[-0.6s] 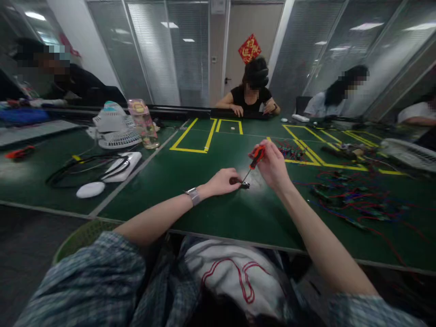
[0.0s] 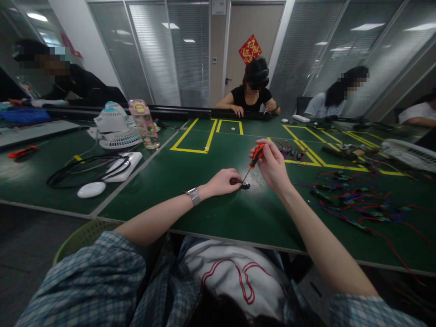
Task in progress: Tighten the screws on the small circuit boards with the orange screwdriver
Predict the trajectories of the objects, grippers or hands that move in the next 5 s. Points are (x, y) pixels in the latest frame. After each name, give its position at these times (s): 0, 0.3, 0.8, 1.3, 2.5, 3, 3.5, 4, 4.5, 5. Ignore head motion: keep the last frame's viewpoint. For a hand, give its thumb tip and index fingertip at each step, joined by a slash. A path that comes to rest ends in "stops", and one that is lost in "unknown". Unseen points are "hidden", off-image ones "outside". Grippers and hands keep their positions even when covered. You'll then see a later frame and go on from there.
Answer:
right hand: (264, 145)/(256, 143) (260, 147)/(255, 143) (262, 147)/(255, 142) (254, 149)/(251, 145) (251, 152)/(254, 147) (265, 145)/(261, 145) (267, 144)/(263, 145) (261, 146)/(259, 141) (262, 147)/(262, 146) (267, 144)/(261, 144)

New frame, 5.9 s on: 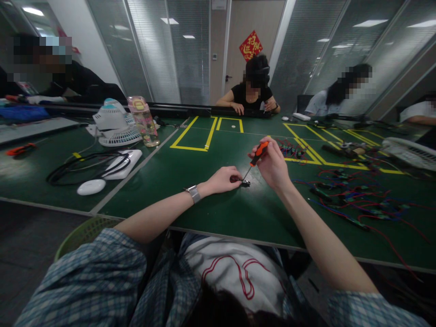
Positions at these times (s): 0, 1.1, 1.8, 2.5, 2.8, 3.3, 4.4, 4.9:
right hand: (269, 141)/(262, 143) (263, 146)/(258, 140) (259, 149)/(251, 142) (257, 148)/(251, 142) (255, 150)/(256, 144) (254, 152)/(256, 143) (243, 151)/(244, 143) (261, 148)/(256, 140)

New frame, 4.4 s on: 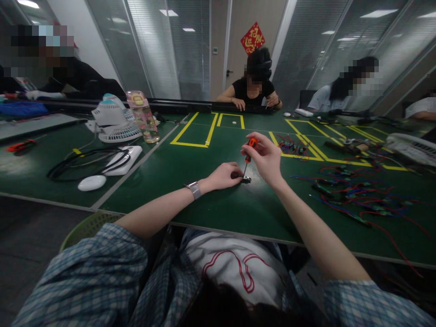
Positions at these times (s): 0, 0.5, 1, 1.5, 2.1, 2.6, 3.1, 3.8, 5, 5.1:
right hand: (244, 147)/(246, 138) (262, 143)/(257, 135) (256, 145)/(258, 136) (257, 144)/(258, 135) (257, 144)/(257, 137) (262, 141)/(258, 135) (256, 144)/(259, 136) (262, 142)/(258, 137) (257, 143)/(254, 137) (259, 142)/(254, 136)

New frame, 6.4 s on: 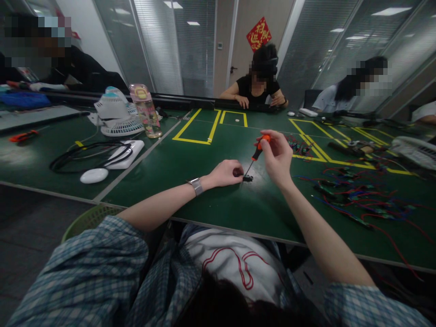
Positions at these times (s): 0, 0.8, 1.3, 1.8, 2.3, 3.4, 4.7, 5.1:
right hand: (262, 140)/(260, 134) (268, 138)/(265, 133) stops

